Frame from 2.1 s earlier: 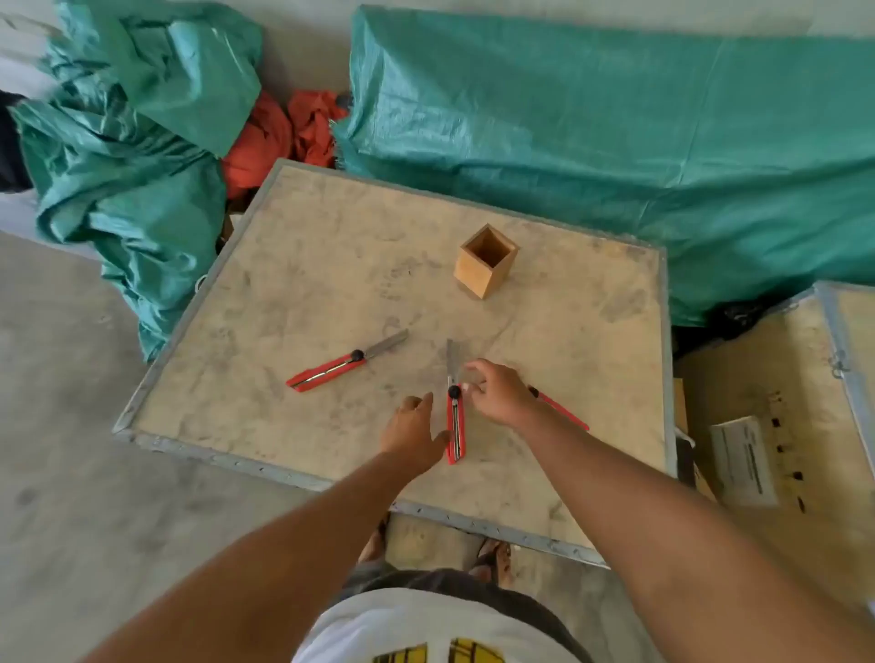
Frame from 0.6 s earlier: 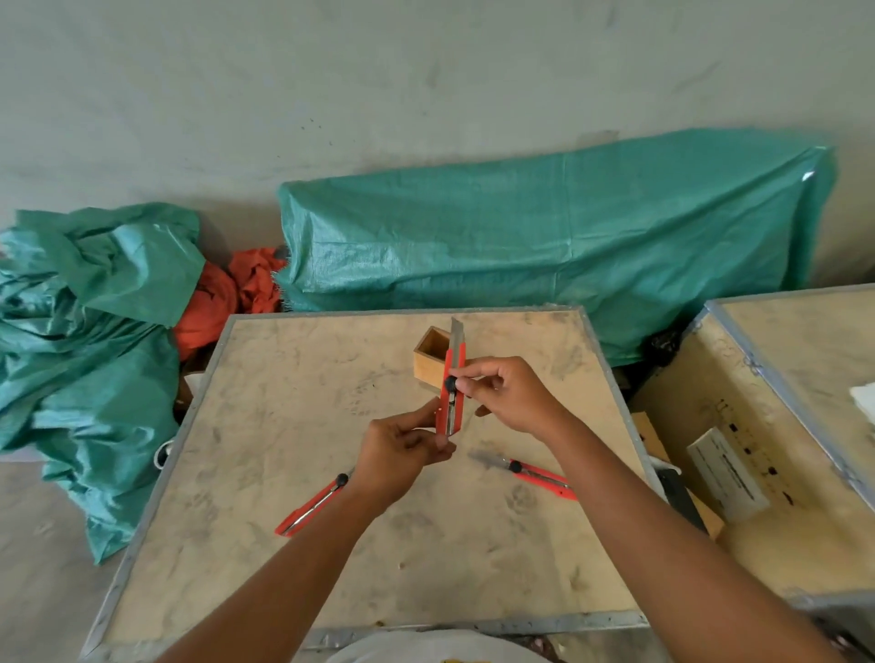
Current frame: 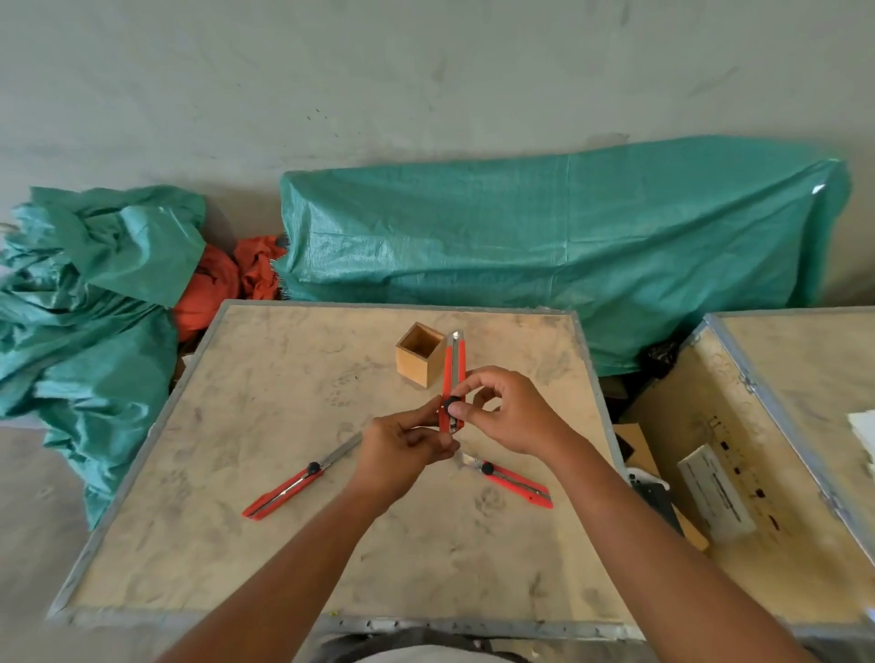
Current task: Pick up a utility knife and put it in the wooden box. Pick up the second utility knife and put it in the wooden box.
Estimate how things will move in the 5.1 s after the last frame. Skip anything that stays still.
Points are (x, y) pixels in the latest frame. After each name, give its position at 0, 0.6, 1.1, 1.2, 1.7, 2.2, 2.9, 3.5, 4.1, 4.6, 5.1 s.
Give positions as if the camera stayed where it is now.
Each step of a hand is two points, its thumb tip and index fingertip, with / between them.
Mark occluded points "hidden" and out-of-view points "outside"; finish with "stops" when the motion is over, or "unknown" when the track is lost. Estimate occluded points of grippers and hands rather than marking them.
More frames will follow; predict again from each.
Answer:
red utility knife: (453, 381) (448, 352) (444, 319) (444, 314) (436, 326) (434, 338) stops
red utility knife: (291, 485) (291, 485) hidden hidden hidden hidden (293, 481) (290, 482) (393, 422) (465, 413) (468, 410)
left hand: (447, 444)/(449, 402) (445, 406)/(443, 367) (429, 359)/(419, 334) (424, 354)/(401, 326) (412, 360)/(399, 337) (405, 365)/(388, 345) (266, 507)/(261, 483) (269, 509)/(273, 495) (369, 481)/(378, 438) (465, 470)/(451, 428) (465, 460)/(459, 426)
right hand: (451, 406)/(452, 395) (448, 379)/(445, 364) (447, 327)/(446, 311) (446, 322)/(444, 305) (439, 334)/(435, 323) (440, 349)/(435, 335) (324, 478)/(319, 464) (311, 468)/(308, 461) (407, 393)/(405, 382) (473, 411)/(462, 398) (470, 432)/(458, 413)

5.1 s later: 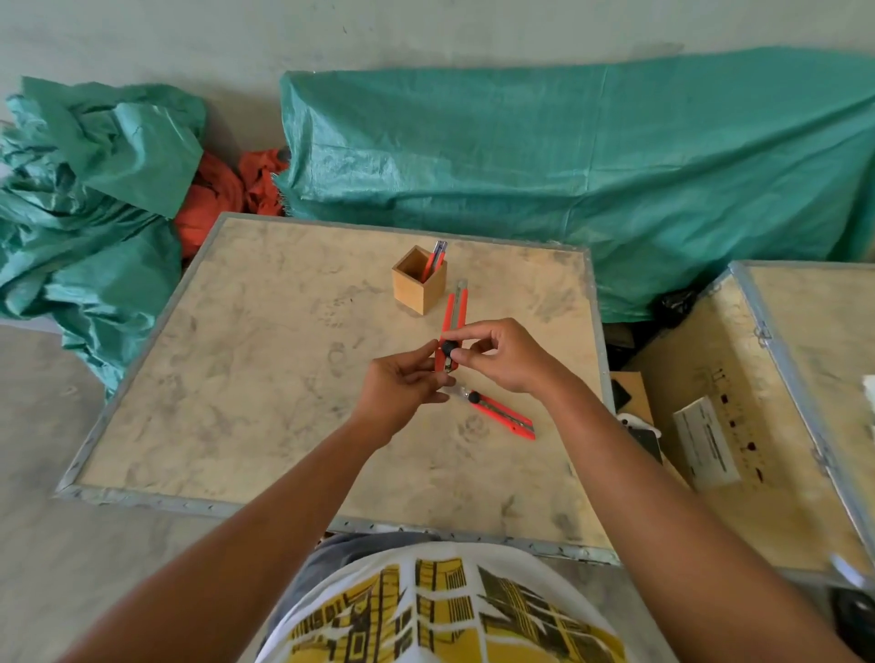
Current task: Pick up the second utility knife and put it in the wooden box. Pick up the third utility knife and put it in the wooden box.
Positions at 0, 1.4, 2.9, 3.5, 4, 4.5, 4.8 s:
red utility knife: (451, 332) (431, 222) (419, 249) stops
red utility knife: (496, 411) (496, 411) (494, 412) (487, 433) (468, 359) (448, 339) (441, 326)
left hand: (443, 381)/(441, 347) (421, 273)/(400, 246) (454, 388)/(449, 374) (452, 394)/(452, 379) (441, 372)/(436, 353) (438, 380)/(439, 356) (433, 373)/(435, 349)
right hand: (452, 354)/(441, 335) (429, 236)/(426, 223) (490, 394)/(482, 385) (472, 414)/(466, 405) (470, 334)/(469, 322) (452, 335)/(449, 328) (445, 354)/(439, 338)

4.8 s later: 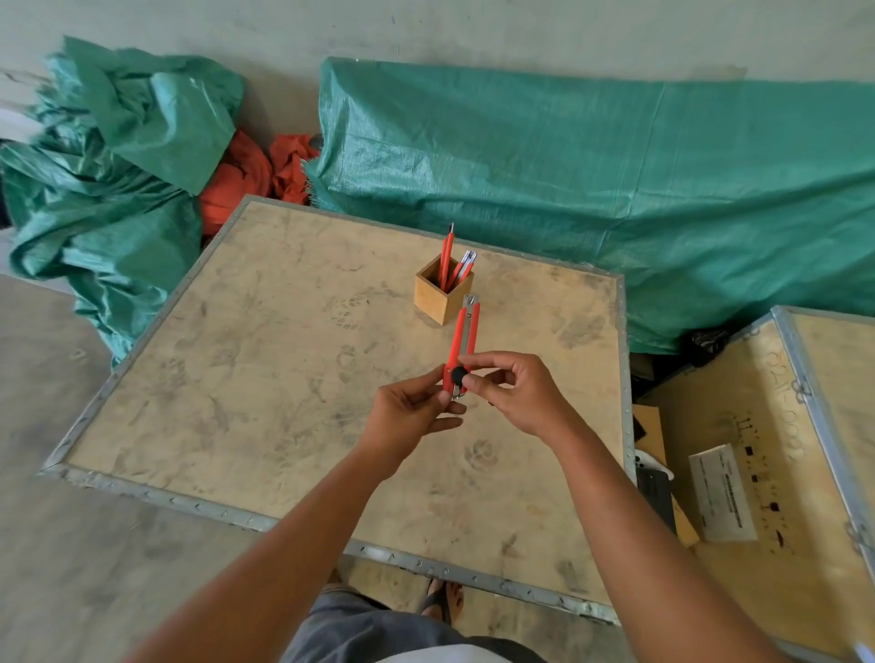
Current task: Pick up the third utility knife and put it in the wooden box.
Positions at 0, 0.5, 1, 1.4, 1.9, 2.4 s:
red utility knife: (462, 347) (461, 345) (458, 311) (470, 257) (461, 241) (458, 255)
left hand: (448, 399)/(452, 372) (453, 400)/(451, 362) (449, 371)/(450, 338) (442, 315)/(445, 287) (453, 296)/(421, 261) (456, 294)/(426, 263)
right hand: (463, 379)/(458, 361) (458, 375)/(457, 363) (453, 346)/(463, 340) (474, 283)/(470, 265) (459, 266)/(457, 252) (462, 287)/(457, 267)

